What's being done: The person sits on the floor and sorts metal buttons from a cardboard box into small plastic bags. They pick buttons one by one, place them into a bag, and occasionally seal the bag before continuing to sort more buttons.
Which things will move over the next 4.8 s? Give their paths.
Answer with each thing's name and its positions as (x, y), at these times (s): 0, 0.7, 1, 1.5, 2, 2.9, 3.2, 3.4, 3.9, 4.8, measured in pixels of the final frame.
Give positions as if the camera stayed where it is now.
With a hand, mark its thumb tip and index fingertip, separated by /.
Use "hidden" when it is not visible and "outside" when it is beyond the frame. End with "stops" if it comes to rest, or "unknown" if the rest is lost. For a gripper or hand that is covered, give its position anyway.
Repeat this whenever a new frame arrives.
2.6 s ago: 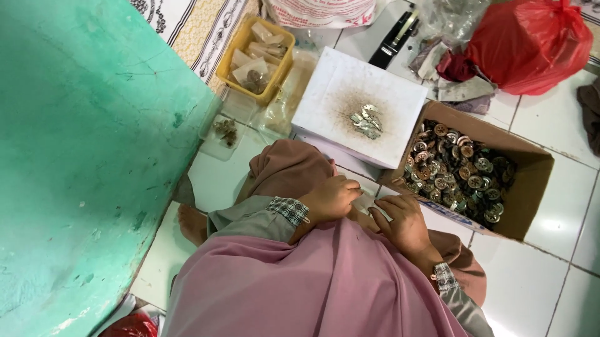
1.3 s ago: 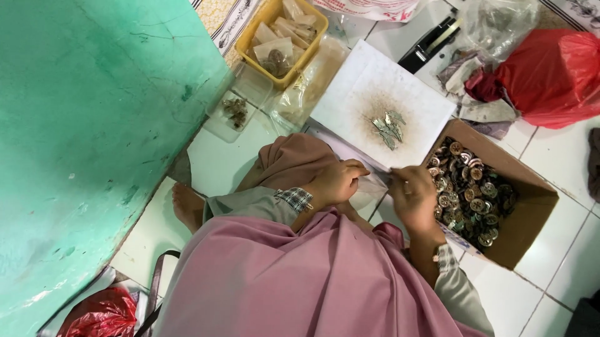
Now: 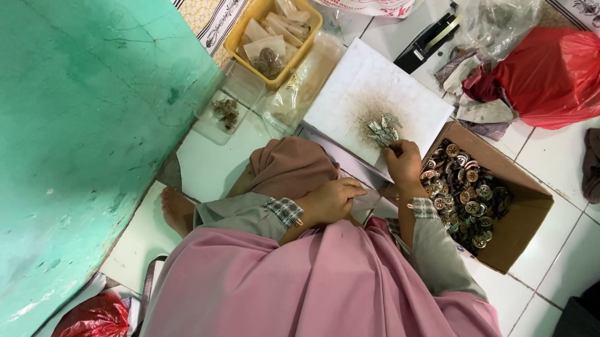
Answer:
small clear plastic bag: (367, 199) (383, 224) (397, 227) (379, 209) (382, 209) (398, 233) (388, 223) (384, 216) (385, 211) (400, 237)
flat silver metal piece: hidden hidden hidden hidden hidden hidden hidden (394, 138) (397, 140) (409, 229)
flat silver metal piece: (387, 143) (385, 220) hidden hidden hidden hidden hidden hidden hidden hidden
left hand: (351, 196)/(365, 192) (370, 219)/(384, 212) (376, 220)/(396, 217) (361, 204)/(377, 199) (361, 204)/(377, 197) (375, 225)/(393, 221) (365, 216)/(383, 211) (364, 210)/(382, 204) (365, 206)/(384, 199) (380, 226)/(399, 223)
right hand: (385, 151)/(389, 147) (395, 225)/(395, 219) (429, 194)/(431, 191) (387, 150)/(392, 143) (394, 164)/(395, 159) (416, 186)/(416, 180) (402, 152)/(403, 146) (396, 142)/(401, 139) (400, 144)/(402, 142) (424, 241)/(419, 237)

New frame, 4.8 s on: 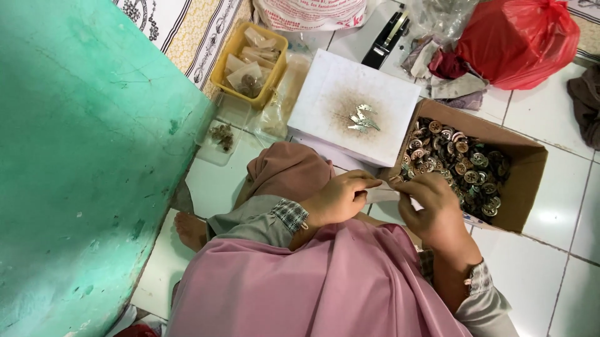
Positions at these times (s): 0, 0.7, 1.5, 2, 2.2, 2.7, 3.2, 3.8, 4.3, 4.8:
small clear plastic bag: (382, 194) (378, 194) (373, 185) (384, 188) (394, 194) (390, 173) (390, 150) (391, 173) (402, 180) (370, 170)
flat silver metal piece: hidden hidden hidden hidden hidden (366, 119) (370, 127) (395, 168) hidden hidden
flat silver metal piece: hidden (374, 125) (386, 133) (386, 177) hidden hidden hidden hidden hidden hidden
left hand: (364, 190)/(380, 183) (360, 191)/(376, 183) (351, 182)/(367, 172) (366, 187)/(385, 177) (371, 191)/(393, 183) (369, 171)/(390, 164) (368, 148)/(387, 139) (376, 166)/(394, 159) (379, 175)/(405, 173) (353, 167)/(366, 162)
right hand: (404, 191)/(397, 187) (383, 134)/(386, 129) (393, 143)/(394, 137) (396, 179)/(391, 174) (411, 153)/(409, 146) (370, 122)/(372, 116) (372, 132)/(373, 127) (413, 169)/(406, 167) (405, 186)/(406, 181) (384, 143)/(387, 137)

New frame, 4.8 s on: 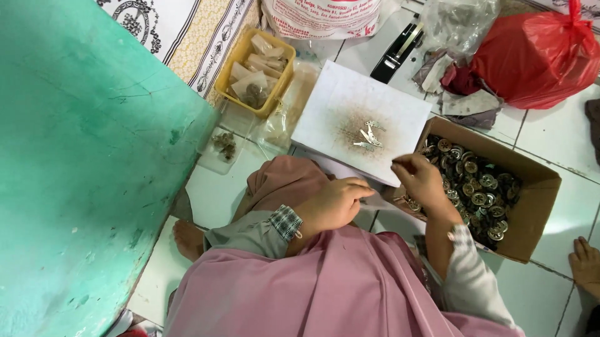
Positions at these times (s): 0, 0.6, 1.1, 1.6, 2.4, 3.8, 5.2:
small clear plastic bag: (375, 200) (373, 190) (379, 194) (396, 227) (382, 200) (387, 222) (371, 227)
flat silver metal piece: (372, 134) (376, 134) (399, 175) hidden hidden hidden hidden
left hand: (357, 196)/(372, 192) (354, 188)/(369, 183) (359, 191)/(374, 184) (374, 217)/(395, 216) (364, 195)/(383, 190) (366, 209)/(390, 207) (352, 220)/(372, 216)
right hand: (391, 167)/(394, 160) (378, 142)/(382, 138) (411, 173)/(408, 171) (426, 193)/(426, 187) (377, 147)/(377, 138) (407, 175)/(409, 171) (367, 154)/(369, 146)

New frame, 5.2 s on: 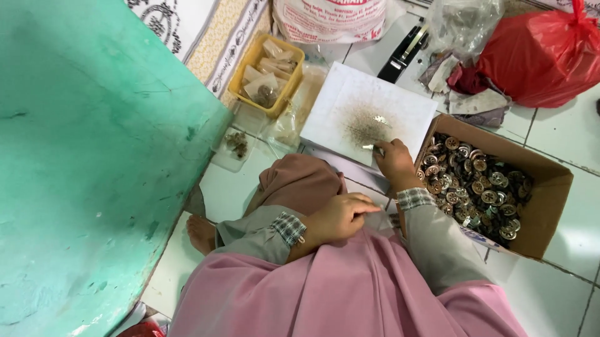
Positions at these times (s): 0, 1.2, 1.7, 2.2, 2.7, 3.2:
small clear plastic bag: (380, 219) (376, 205) (379, 190) (380, 179) (390, 204) (400, 241)
flat silver metal piece: (382, 120) (382, 120) (382, 119) (384, 125) (406, 196) hidden
left hand: (361, 213)/(380, 208) (363, 198)/(379, 193) (358, 185)/(376, 177) (359, 180)/(375, 172) (373, 201)/(389, 197) (390, 237)/(408, 237)
right hand: (376, 153)/(378, 146) (402, 174)/(401, 168) (390, 129)/(391, 121) (386, 131)/(388, 128) (402, 200)/(403, 192) (406, 239)/(406, 239)

